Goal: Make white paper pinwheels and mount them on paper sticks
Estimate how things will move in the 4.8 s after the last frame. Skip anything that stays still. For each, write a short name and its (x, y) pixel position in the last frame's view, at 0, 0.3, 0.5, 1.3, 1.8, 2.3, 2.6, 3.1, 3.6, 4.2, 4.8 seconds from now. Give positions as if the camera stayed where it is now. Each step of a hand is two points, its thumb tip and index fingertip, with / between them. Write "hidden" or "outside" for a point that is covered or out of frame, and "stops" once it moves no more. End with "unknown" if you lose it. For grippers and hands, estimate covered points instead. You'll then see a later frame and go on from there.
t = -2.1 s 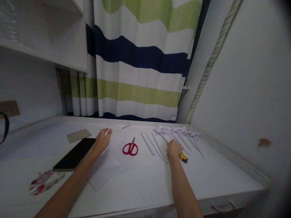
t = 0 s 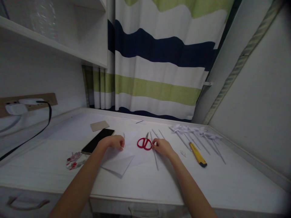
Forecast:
white paper square: (119, 163) (128, 153) (134, 151) (142, 150) (130, 124) (127, 123) (131, 124) (140, 129) (142, 145) (142, 146) (142, 150)
red-handled scissors: (145, 142) (145, 142) (145, 142) (145, 142) (138, 141) (141, 143) (142, 133) (156, 131) (157, 131) (156, 133) (154, 134)
left hand: (126, 144)/(126, 144) (130, 140)/(128, 141) (135, 136)/(132, 136) (140, 150)/(139, 153) (130, 126)/(131, 125) (125, 123)/(127, 122) (126, 124)/(129, 123) (137, 130)/(137, 128) unknown
right hand: (152, 145)/(152, 143) (148, 142)/(148, 142) (144, 143)/(143, 144) (147, 137)/(146, 137) (141, 142)/(143, 140) (148, 141)/(149, 139) (147, 134)/(147, 134) (152, 130)/(151, 129) (152, 130)/(151, 131) (150, 131)/(149, 132) (148, 132)/(146, 134)

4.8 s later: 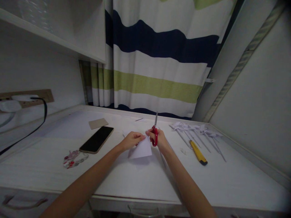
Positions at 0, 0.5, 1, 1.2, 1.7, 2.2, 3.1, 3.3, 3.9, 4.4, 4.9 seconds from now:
white paper square: (142, 148) (144, 147) (149, 142) (150, 141) (148, 144) (145, 138) (145, 142) (143, 144) (134, 133) (131, 135) (131, 137)
red-handled scissors: (155, 133) (157, 132) (161, 130) (162, 129) (159, 131) (160, 130) (158, 131) (155, 133) (148, 136) (147, 143) (147, 146)
left hand: (146, 138)/(144, 143) (147, 137)/(144, 145) (149, 139)/(146, 146) (150, 140)/(147, 146) (154, 152)/(153, 154) (150, 144)/(150, 145) (150, 140)/(151, 144) (149, 139)/(149, 142) (139, 132)/(138, 136) (134, 129)/(134, 137) (134, 131)/(135, 139)
right hand: (147, 130)/(146, 132) (149, 129)/(148, 128) (154, 126)/(152, 126) (155, 126)/(154, 126) (152, 127)/(150, 128) (152, 128)/(150, 128) (151, 129)/(149, 130) (148, 130)/(147, 131) (142, 140)/(145, 137) (145, 141)/(140, 146) (143, 143)/(139, 150)

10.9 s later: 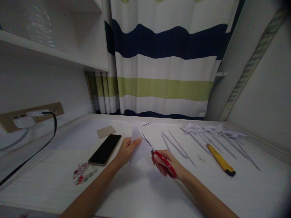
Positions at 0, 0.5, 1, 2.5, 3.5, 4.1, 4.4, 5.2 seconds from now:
white paper square: (138, 147) (139, 148) (139, 149) (142, 149) (138, 151) (138, 151) (138, 151) (142, 138)
red-handled scissors: (160, 158) (160, 159) (159, 158) (156, 154) (160, 149) (160, 148) (160, 148) (164, 144)
left hand: (142, 139)/(138, 149) (144, 141)/(142, 151) (144, 142)/(141, 151) (144, 139)/(144, 148) (119, 141)/(110, 135) (116, 139)/(113, 136) (121, 140)/(112, 131) (140, 139)/(141, 138)
right hand: (154, 155)/(155, 165) (153, 155)/(155, 166) (153, 155)/(155, 166) (157, 155)/(158, 154) (159, 149)/(161, 147) (159, 148)/(161, 147) (159, 149)/(161, 147) (160, 143)/(160, 145)

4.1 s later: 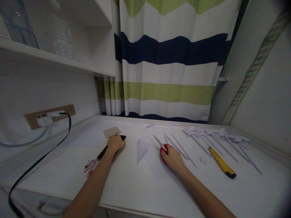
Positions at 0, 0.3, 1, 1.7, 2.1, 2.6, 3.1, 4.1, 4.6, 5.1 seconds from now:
white paper square: (141, 150) (141, 150) (146, 138) (154, 146) (153, 147) (148, 145) (148, 146) (145, 139) (147, 141) (151, 171)
red-handled scissors: (162, 149) (163, 149) (166, 145) (168, 146) (168, 145) (159, 153) (157, 157) (160, 152) (161, 155) (162, 151)
left hand: (122, 139)/(119, 136) (126, 140)/(118, 132) (144, 139)/(145, 139) (152, 144)/(153, 143) (152, 144)/(154, 143) unknown
right hand: (162, 149)/(163, 148) (162, 149)/(164, 148) (163, 143)/(163, 146) (164, 141)/(162, 142) (163, 143)/(163, 141) (161, 154)/(156, 153) (158, 157)/(154, 157) (160, 151)/(161, 149) stops

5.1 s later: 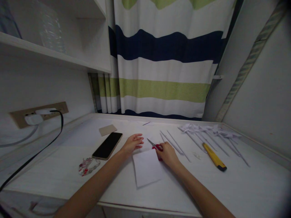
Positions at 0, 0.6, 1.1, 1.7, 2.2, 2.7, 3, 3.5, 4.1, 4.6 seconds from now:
white paper square: (147, 167) (150, 157) (149, 146) (154, 149) (155, 151) (153, 146) (152, 148) stops
red-handled scissors: (157, 148) (158, 155) stops
left hand: (143, 140)/(142, 136) (145, 137)/(146, 140) (146, 142)/(146, 138) (151, 146)/(151, 146) (149, 141)/(152, 150) (153, 147)/(151, 147) (151, 144)/(150, 143) (150, 141)/(147, 141) (150, 141)/(149, 141) (150, 143)/(149, 145)
right hand: (156, 148)/(158, 148) (156, 149)/(157, 150) (156, 151)/(155, 147) (154, 144)/(156, 145) (158, 143)/(155, 144) (155, 145)/(155, 144) (154, 147)/(155, 144) (156, 141)/(155, 144) (155, 145)/(155, 147) (156, 144)/(155, 149)

